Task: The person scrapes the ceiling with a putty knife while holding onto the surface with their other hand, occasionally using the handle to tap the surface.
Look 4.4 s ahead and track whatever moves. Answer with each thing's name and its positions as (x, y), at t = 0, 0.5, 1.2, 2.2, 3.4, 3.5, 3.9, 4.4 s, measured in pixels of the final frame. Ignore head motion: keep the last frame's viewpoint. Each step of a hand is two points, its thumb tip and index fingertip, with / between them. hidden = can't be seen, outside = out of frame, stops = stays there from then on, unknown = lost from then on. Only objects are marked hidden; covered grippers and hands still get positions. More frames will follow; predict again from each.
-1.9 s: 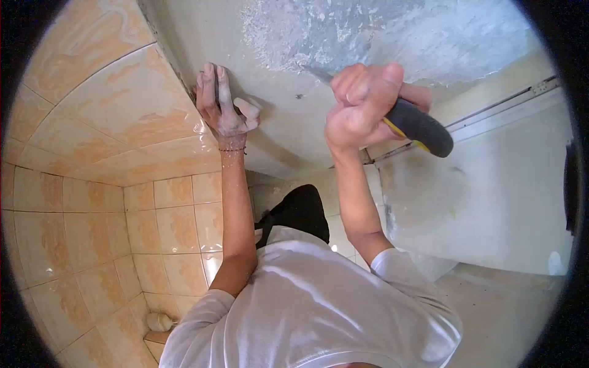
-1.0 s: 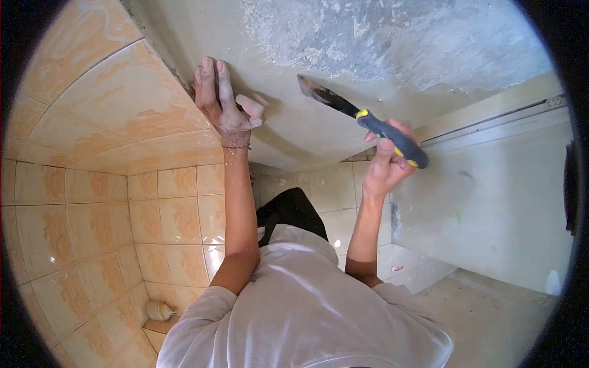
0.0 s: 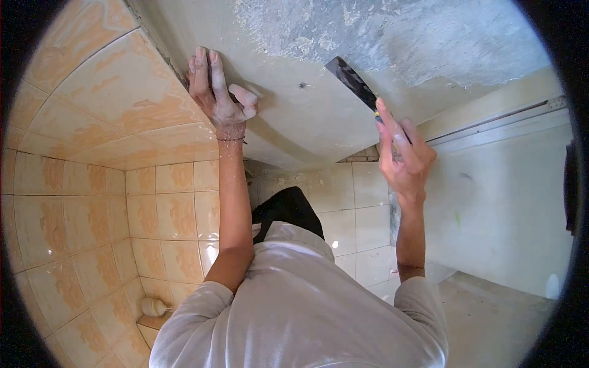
putty knife with gray and yellow handle: (370, 101) (363, 93) (368, 97) (361, 100) (349, 100) (358, 100) (348, 98) (349, 96)
left hand: (254, 92)/(213, 52) (244, 85)/(214, 52) (245, 89)/(213, 52) (245, 87)/(220, 53) (246, 88)/(218, 54) (246, 87)/(217, 53) (267, 101)/(218, 53) (250, 88)/(216, 54)
right hand: (383, 125)/(379, 101) (375, 115)/(369, 93) (371, 116)/(368, 90) (371, 116)/(372, 90) (362, 115)/(359, 92) (366, 116)/(364, 92) (358, 115)/(358, 91) (361, 110)/(358, 86)

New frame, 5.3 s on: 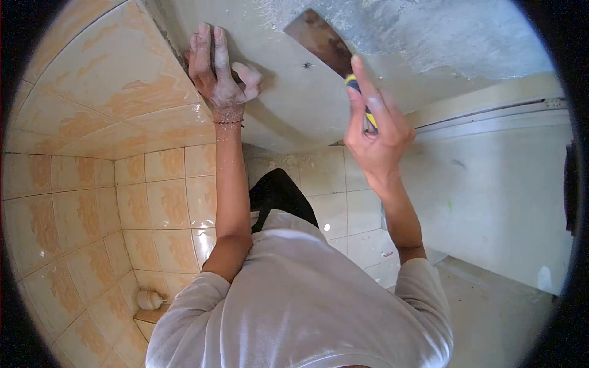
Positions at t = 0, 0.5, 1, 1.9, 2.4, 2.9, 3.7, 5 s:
putty knife with gray and yellow handle: (347, 74) (358, 79) (355, 84) (345, 94) (347, 81) (342, 78) (370, 73) (368, 82)
left hand: (252, 65)/(219, 29) (260, 68)/(219, 29) (245, 63)/(220, 27) (256, 69)/(221, 30) (264, 74)/(220, 29) (250, 65)/(219, 30) (252, 65)/(220, 28) (273, 84)/(218, 29)
right hand: (361, 93)/(361, 66) (367, 100)/(371, 74) (355, 99)/(364, 73) (349, 109)/(361, 89) (349, 95)/(360, 74) (348, 93)/(355, 68) (377, 86)/(375, 61) (372, 95)/(377, 74)

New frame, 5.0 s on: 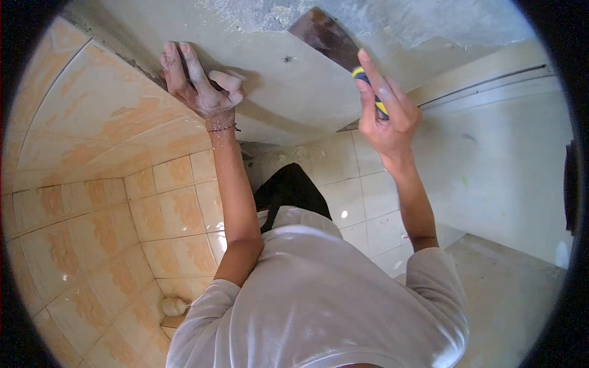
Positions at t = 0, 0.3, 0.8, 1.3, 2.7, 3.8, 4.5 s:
putty knife with gray and yellow handle: (353, 66) (351, 66) (329, 61) (320, 29) (361, 75) (403, 60) (416, 95)
left hand: (251, 87)/(186, 43) (254, 86)/(187, 40) (221, 72)/(186, 45) (227, 74)/(185, 46) (239, 76)/(190, 46) (236, 77)/(190, 43) (231, 72)/(189, 44)
right hand: (361, 80)/(360, 57) (357, 79)/(363, 55) (334, 74)/(345, 47) (321, 52)/(334, 22) (357, 58)/(358, 55) (410, 8)/(401, 55) (428, 42)/(415, 86)

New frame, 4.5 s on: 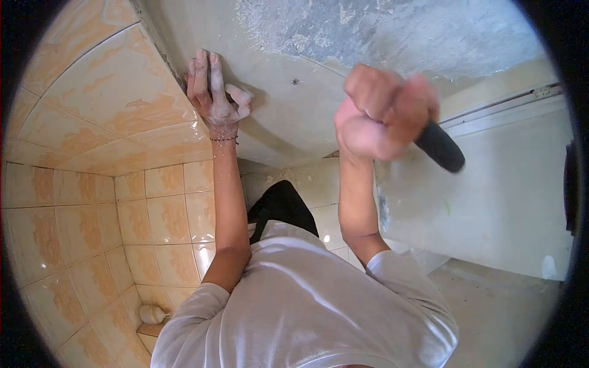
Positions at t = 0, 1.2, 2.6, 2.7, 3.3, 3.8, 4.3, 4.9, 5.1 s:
putty knife with gray and yellow handle: (400, 118) (403, 126) (387, 108) (382, 102) (394, 122) (361, 91) (382, 118) (392, 134) (386, 109)
left hand: (245, 87)/(211, 54) (248, 89)/(211, 55) (254, 95)/(211, 56) (254, 98)/(212, 55) (244, 87)/(212, 55) (244, 87)/(212, 55) (238, 85)/(221, 47) (233, 81)/(221, 46) (235, 81)/(220, 46)
right hand: (412, 78)/(400, 112) (391, 58)/(386, 93) (390, 62)/(379, 97) (389, 60)/(381, 100) (401, 77)/(389, 114) (373, 55)/(362, 92) (399, 75)/(381, 109) (398, 91)/(385, 126) (392, 65)/(374, 99)

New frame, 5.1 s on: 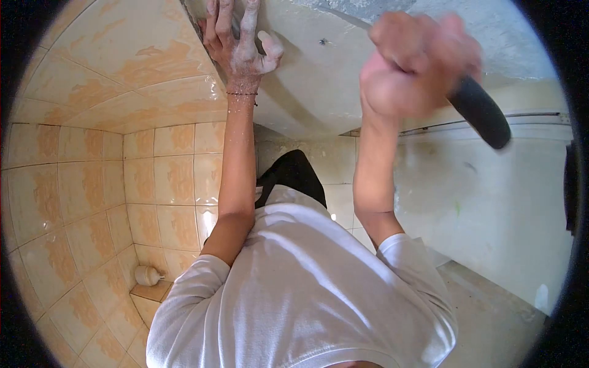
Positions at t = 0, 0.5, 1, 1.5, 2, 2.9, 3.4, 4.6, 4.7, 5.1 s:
putty knife with gray and yellow handle: (433, 70) (407, 46) (428, 74) (429, 69) (412, 39) (430, 54) (450, 79) (432, 63) (412, 45) (412, 40)
right hand: (443, 24)/(419, 59) (412, 4)/(404, 40) (448, 38)/(426, 77) (445, 20)/(436, 66) outside/(412, 33) (453, 13)/(438, 57) (456, 29)/(444, 68) (443, 21)/(431, 61) (433, 10)/(416, 48) outside/(415, 44)

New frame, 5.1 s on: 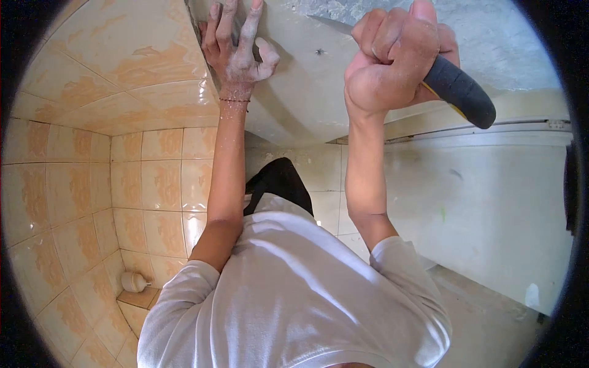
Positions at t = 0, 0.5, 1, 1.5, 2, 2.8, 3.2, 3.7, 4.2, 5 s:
putty knife with gray and yellow handle: (412, 60) (397, 50) (408, 77) (407, 60) (403, 66) (426, 82) (411, 70) (405, 69) (379, 78) (334, 73)
left hand: (255, 38)/(251, 1) (263, 41)/(259, 2) (258, 42)/(253, 3) (267, 37)/(258, 1) (270, 43)/(258, 2) (266, 43)/(258, 2) (266, 42)/(257, 4) (262, 43)/(259, 4) (263, 45)/(259, 6) (263, 43)/(263, 7)
right hand: (430, 14)/(414, 63) (416, 15)/(403, 54) (421, 31)/(408, 76) (408, 14)/(395, 46) (408, 26)/(387, 56) (439, 52)/(421, 81) (418, 38)/(407, 63) (441, 80)/(402, 66) (392, 105)/(405, 88) (326, 98)/(333, 85)

